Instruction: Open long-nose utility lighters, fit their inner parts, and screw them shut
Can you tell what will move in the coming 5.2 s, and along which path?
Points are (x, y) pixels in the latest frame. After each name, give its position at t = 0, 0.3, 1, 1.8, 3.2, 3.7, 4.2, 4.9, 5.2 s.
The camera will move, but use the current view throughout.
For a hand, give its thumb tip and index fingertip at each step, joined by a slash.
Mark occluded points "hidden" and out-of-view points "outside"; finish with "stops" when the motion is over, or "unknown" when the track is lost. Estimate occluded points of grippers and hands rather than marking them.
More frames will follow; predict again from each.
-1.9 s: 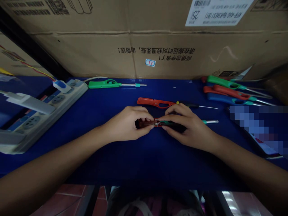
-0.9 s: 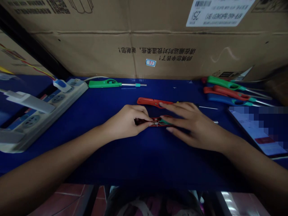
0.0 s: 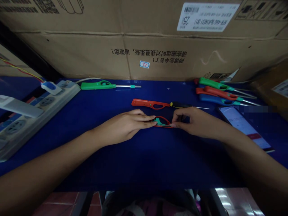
red lighter cover half: (151, 104) (151, 104) (151, 104) (151, 104) (155, 119) (153, 121) stops
left hand: (142, 126)/(159, 125) (146, 127)/(160, 121) (146, 122)/(151, 119) (138, 107)/(142, 102) (147, 114)/(148, 115) (144, 126)/(149, 118) (144, 127)/(147, 120) (142, 127)/(147, 119) (145, 126)/(148, 121)
right hand: (172, 122)/(173, 126) (169, 121)/(172, 124) (162, 122)/(163, 117) (174, 106)/(171, 107) (164, 125)/(160, 112) (165, 127)/(160, 116) (163, 127)/(156, 118) (163, 126)/(156, 115) (164, 126)/(159, 121)

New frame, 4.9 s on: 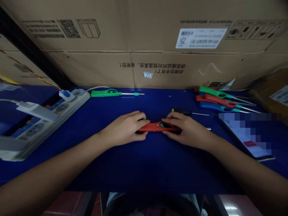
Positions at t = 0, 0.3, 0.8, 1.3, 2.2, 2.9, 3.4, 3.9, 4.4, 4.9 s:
red utility lighter body: (158, 128) (158, 127) (158, 124) (157, 124) (158, 126) (158, 115) (158, 119) (160, 126) (156, 123) (153, 126)
left hand: (146, 132)/(150, 124) (148, 130)/(151, 126) (148, 129)/(149, 128) (150, 119)/(152, 125) (152, 130)/(159, 124) (143, 111)/(147, 109) (144, 115)/(149, 112) (153, 130)/(158, 123) (146, 125)/(150, 120) (149, 129)/(137, 132)
right hand: (165, 131)/(159, 121) (166, 130)/(161, 126) (169, 126)/(165, 122) (170, 126)/(165, 119) (165, 133)/(158, 124) (173, 122)/(173, 123) (170, 125)/(165, 122) (163, 132)/(159, 128) (167, 128)/(170, 130) (168, 128)/(168, 129)

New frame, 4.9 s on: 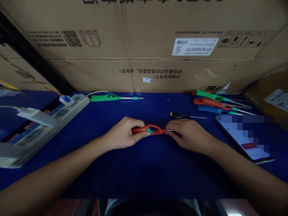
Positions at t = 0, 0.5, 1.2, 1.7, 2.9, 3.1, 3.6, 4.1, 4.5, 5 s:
red utility lighter body: (152, 130) (153, 133) (154, 137) (152, 137) (155, 129) (191, 97) (194, 98) (197, 98) stops
green lighter shell half: (106, 98) (106, 98) (106, 98) (106, 98) (106, 98) (102, 98) (112, 99) (119, 121) (142, 142) (152, 138)
green lighter cover half: (105, 97) (105, 97) (105, 97) (105, 97) (105, 97) (101, 96) (111, 97) (118, 118) (142, 140) (146, 127)
metal nozzle tube with wires: (132, 98) (132, 98) (132, 98) (132, 98) (132, 98) (132, 98) (134, 99) (147, 115) (181, 150) (181, 137)
left hand: (148, 133)/(136, 136) (153, 140)/(157, 134) (155, 140)/(145, 150) (155, 137)/(144, 149) (149, 119)/(151, 134) (122, 108)/(127, 97) (109, 104)/(115, 98) (114, 125)/(123, 119) (136, 147)/(147, 138) (143, 129)/(148, 124)
right hand: (167, 132)/(167, 133) (164, 133)/(162, 130) (164, 141)/(163, 138) (167, 135)/(165, 137) (171, 126)/(157, 121) (199, 99)/(193, 93) unknown

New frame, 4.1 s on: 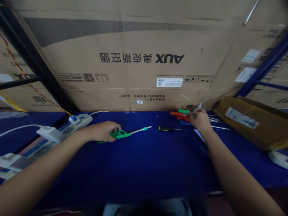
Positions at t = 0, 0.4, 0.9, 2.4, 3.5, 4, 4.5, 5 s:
green lighter shell half: (117, 136) (137, 153) (145, 149) (146, 143) (148, 144) (149, 145) (149, 150) (148, 150)
green lighter cover half: (117, 134) (136, 150) (139, 138) (142, 132) stops
metal nozzle tube with wires: (141, 130) (168, 156) (168, 146) hidden (175, 141) (175, 141) (175, 141) (176, 144)
left hand: (113, 139)/(120, 134) (131, 156)/(141, 148) (137, 141)/(141, 136) (140, 145)/(144, 138) (141, 145)/(142, 141) (142, 147)/(142, 141) (143, 153)/(141, 147) (144, 152)/(142, 149)

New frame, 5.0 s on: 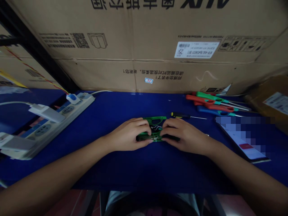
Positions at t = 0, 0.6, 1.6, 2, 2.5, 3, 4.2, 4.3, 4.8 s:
small lighter gas tank: (146, 136) (148, 130) (152, 123) (151, 125) (151, 128) stops
metal nozzle tube with wires: (194, 135) (194, 133) (181, 127) (179, 126) (179, 129) (196, 133) stops
left hand: (152, 141)/(150, 137) (149, 126)/(150, 126) (151, 143)/(149, 133) (147, 127)/(149, 124) (146, 130)/(147, 128) (150, 129)/(155, 127) stops
right hand: (164, 138)/(160, 138) (164, 130)/(162, 131) (171, 132)/(168, 129) (173, 127)/(173, 127) (167, 127)/(166, 126) (163, 130)/(160, 127) (163, 129)/(163, 132) stops

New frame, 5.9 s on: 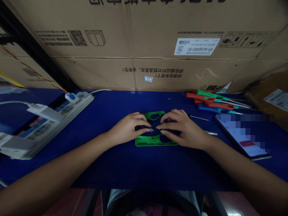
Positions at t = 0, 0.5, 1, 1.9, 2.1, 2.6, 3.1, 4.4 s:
small lighter gas tank: (145, 128) (145, 126) (140, 125) (144, 137) (143, 137) (142, 137) hidden hidden
metal nozzle tube with wires: (198, 131) (200, 131) (193, 131) (185, 130) (185, 130) (187, 129) (192, 130) (189, 133)
teal lighter trigger: (164, 123) (164, 123) (165, 125) (170, 119) (172, 120) hidden hidden (170, 118)
left hand: (150, 130)/(153, 129) (152, 129)/(155, 126) (147, 127)/(148, 125) (151, 146)/(152, 135) (150, 144)/(151, 135) (149, 144)/(149, 135) (156, 136)/(157, 126) (155, 136)/(158, 136)
right hand: (163, 132)/(157, 130) (162, 138)/(151, 126) (169, 120)/(167, 120) (174, 117)/(172, 113) (169, 126)/(166, 123) (168, 126)/(169, 127) (166, 125)/(162, 124) (161, 133)/(160, 135)

